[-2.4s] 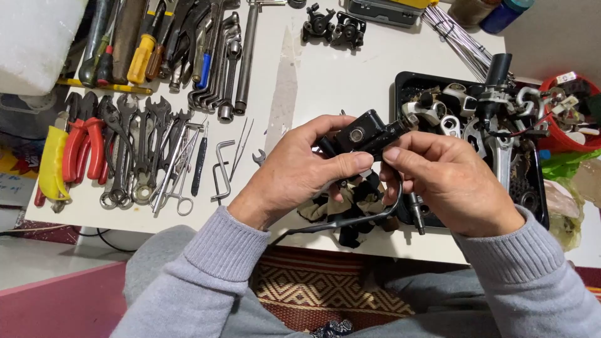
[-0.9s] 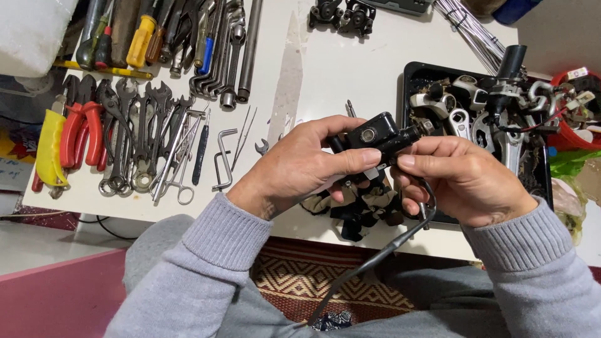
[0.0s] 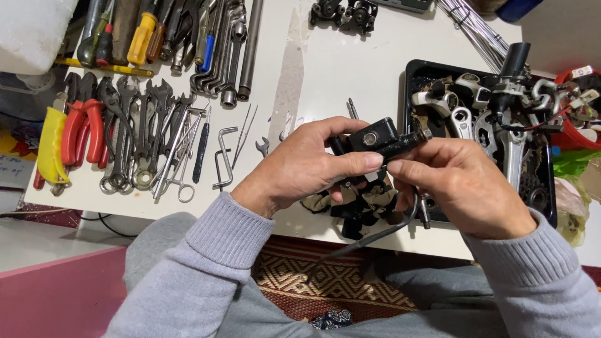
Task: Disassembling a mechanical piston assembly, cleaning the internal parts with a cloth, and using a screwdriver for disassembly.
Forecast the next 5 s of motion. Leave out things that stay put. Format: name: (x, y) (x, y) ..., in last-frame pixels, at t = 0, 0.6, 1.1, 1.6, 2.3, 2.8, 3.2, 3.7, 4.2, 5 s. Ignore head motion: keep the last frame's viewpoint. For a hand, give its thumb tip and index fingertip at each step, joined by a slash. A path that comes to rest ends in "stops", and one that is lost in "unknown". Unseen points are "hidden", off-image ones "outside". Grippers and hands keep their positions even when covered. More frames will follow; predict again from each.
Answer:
black brake master cylinder with silver lever: (376, 141) (371, 139) (364, 128) (365, 129) (362, 130) (366, 131) stops
black sleeved cable: (394, 228) (378, 216) (379, 215) (378, 216) (384, 222) (376, 220) stops
left hand: (374, 162)/(369, 133) (370, 160)/(367, 131) (365, 144)/(364, 127) (366, 145)/(367, 133) (363, 148)/(364, 130) (368, 150)/(366, 134) (367, 151)/(364, 135) (367, 152)/(365, 134) (367, 155)/(363, 131) (368, 157)/(366, 130)
right hand: (398, 169)/(390, 176) (392, 165)/(387, 161) (384, 167)/(384, 149) (394, 166)/(386, 154) (402, 158)/(398, 154) (393, 160)/(387, 151) (391, 163)/(385, 152) (391, 164)/(385, 151) (388, 165)/(383, 156) (389, 164)/(389, 162)

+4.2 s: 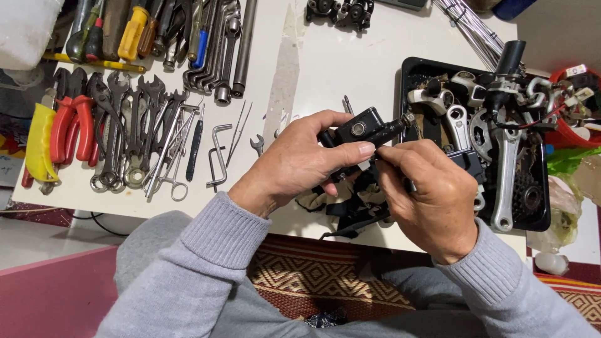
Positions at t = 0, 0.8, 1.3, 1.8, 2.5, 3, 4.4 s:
black brake master cylinder with silver lever: (364, 130) (366, 132) (369, 135) (367, 139) (365, 145) (360, 144) (361, 173)
black sleeved cable: (374, 220) (373, 218) (376, 219) (380, 206) (444, 178) hidden hidden
left hand: (365, 152)/(361, 128) (366, 154)/(364, 127) (364, 157)/(362, 119) (358, 169)/(378, 100) (379, 178)/(369, 96) (381, 184)/(362, 94) (375, 180)/(341, 123)
right hand: (386, 162)/(381, 153) (387, 161)/(387, 159) (379, 169)/(381, 165) (410, 164)/(394, 157) (412, 162)/(404, 152) (411, 170)/(397, 135) (405, 171)/(402, 153)

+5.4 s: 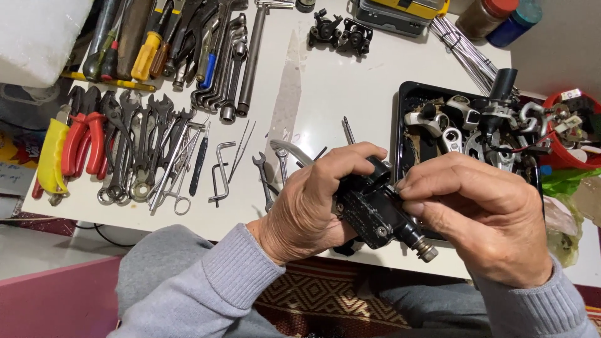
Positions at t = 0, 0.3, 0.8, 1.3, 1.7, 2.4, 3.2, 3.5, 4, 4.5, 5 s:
black brake master cylinder with silver lever: (371, 208) (371, 209) (374, 214) (373, 212) (372, 211) (375, 214) (369, 191) (368, 191) (352, 152) (356, 152) (320, 126)
black sleeved cable: hidden hidden hidden hidden hidden hidden (384, 226) (384, 225) (383, 223) (389, 249) (402, 149)
left hand: (381, 218)/(362, 167) (382, 218)/(364, 167) (380, 211)/(368, 178) (377, 209)/(367, 173) (378, 208)/(364, 171) (376, 208)/(370, 176) (390, 221)/(366, 147) (392, 217)/(366, 153) (364, 167)/(350, 135) (367, 164)/(366, 160) (324, 125)/(334, 138)
right hand: (419, 214)/(411, 200) (418, 215)/(412, 204) (418, 215)/(408, 201) (417, 215)/(409, 201) (421, 209)/(413, 195) (404, 208)/(403, 191) (407, 191)/(394, 174) (400, 187)/(393, 179) (399, 187)/(385, 155) (394, 175)/(383, 159) (401, 193)/(385, 155)

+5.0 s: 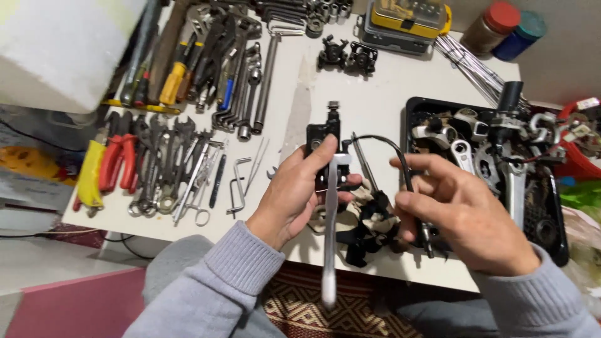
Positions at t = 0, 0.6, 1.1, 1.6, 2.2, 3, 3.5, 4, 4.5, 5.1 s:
black brake master cylinder with silver lever: (325, 141) (317, 133) (309, 123) (279, 73) (281, 51) (290, 42) (294, 40) (293, 39) (293, 40) (292, 35)
black sleeved cable: (402, 160) (383, 147) (365, 138) (324, 102) (306, 71) (307, 66) (308, 62) (306, 60) (306, 61) (311, 58)
left hand: (328, 139)/(339, 151) (319, 133)/(329, 147) (323, 137)/(325, 131) (298, 105)/(260, 94) (264, 87)/(260, 82) (271, 102)/(275, 87) (282, 105)/(289, 93) (297, 112)/(305, 100) (305, 118)/(313, 108) (311, 123)/(319, 111)
right hand: (402, 202)/(387, 166) (380, 206)/(370, 183) (349, 213)/(346, 168) (305, 128)/(299, 132) (290, 88)/(289, 99) (296, 75)/(290, 76) (296, 74)/(289, 79) (288, 75)/(289, 78) (288, 86)/(296, 87) (307, 86)/(304, 84)

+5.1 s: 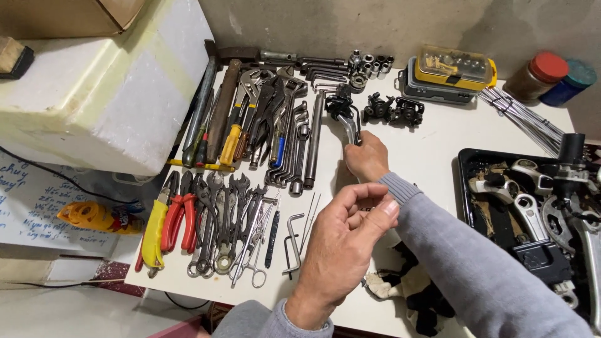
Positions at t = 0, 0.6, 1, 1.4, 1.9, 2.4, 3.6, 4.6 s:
black brake master cylinder with silver lever: (339, 105) (339, 93) (336, 101) (360, 75) (372, 64) (364, 77) (359, 90) (347, 94)
black sleeved cable: (358, 124) (371, 110) (371, 112) (401, 82) (412, 68) (404, 78) (395, 89) (379, 89)
left hand: (387, 212)/(388, 192) (393, 213)/(391, 195) (393, 213)/(391, 195) (398, 218)/(394, 202) (404, 222)/(399, 208) (404, 221)/(401, 210) (405, 226)/(399, 213) (411, 233)/(405, 219)
right hand: (355, 150)/(351, 147) (373, 133)/(366, 121) (375, 137)/(370, 121) (413, 107)/(403, 93) (429, 91)/(424, 77) (419, 96)/(412, 86) (410, 105)/(401, 93) (398, 102)/(387, 97)

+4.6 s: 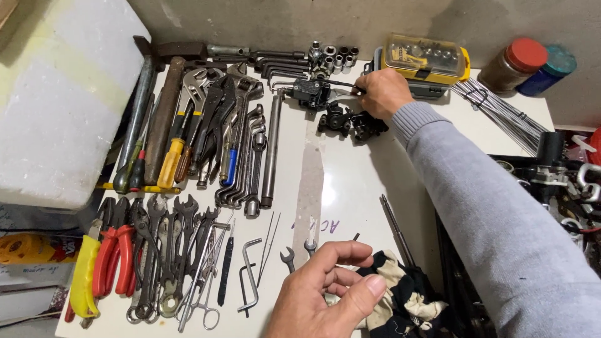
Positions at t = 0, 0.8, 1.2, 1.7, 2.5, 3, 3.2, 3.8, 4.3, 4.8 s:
black disc brake caliper: (334, 121) (334, 121) (334, 121) (334, 117) (354, 116) stops
black disc brake caliper: (368, 127) (370, 127) (368, 109) (376, 113) (387, 119) stops
black and beige cloth: (399, 299) (399, 299) (399, 299) (399, 299) (399, 299) (392, 316) (413, 320) (429, 333) (405, 299) (437, 311)
left hand: (374, 287)/(370, 259) (381, 292)/(377, 261) (381, 294)/(375, 261) (382, 294)/(377, 262) (340, 250)/(364, 243) (381, 270)/(381, 268) (428, 309)/(401, 281) (410, 286)/(424, 284) (412, 291)/(399, 256) (430, 304)/(434, 314)
right hand: (367, 99)/(356, 94) (365, 142)/(365, 101) (367, 124)/(368, 90) (337, 125)/(338, 93) (407, 276)/(408, 236) (421, 314)/(416, 304) (442, 327)/(436, 298) outside/(444, 324) (398, 327)/(404, 275) (466, 334)/outside

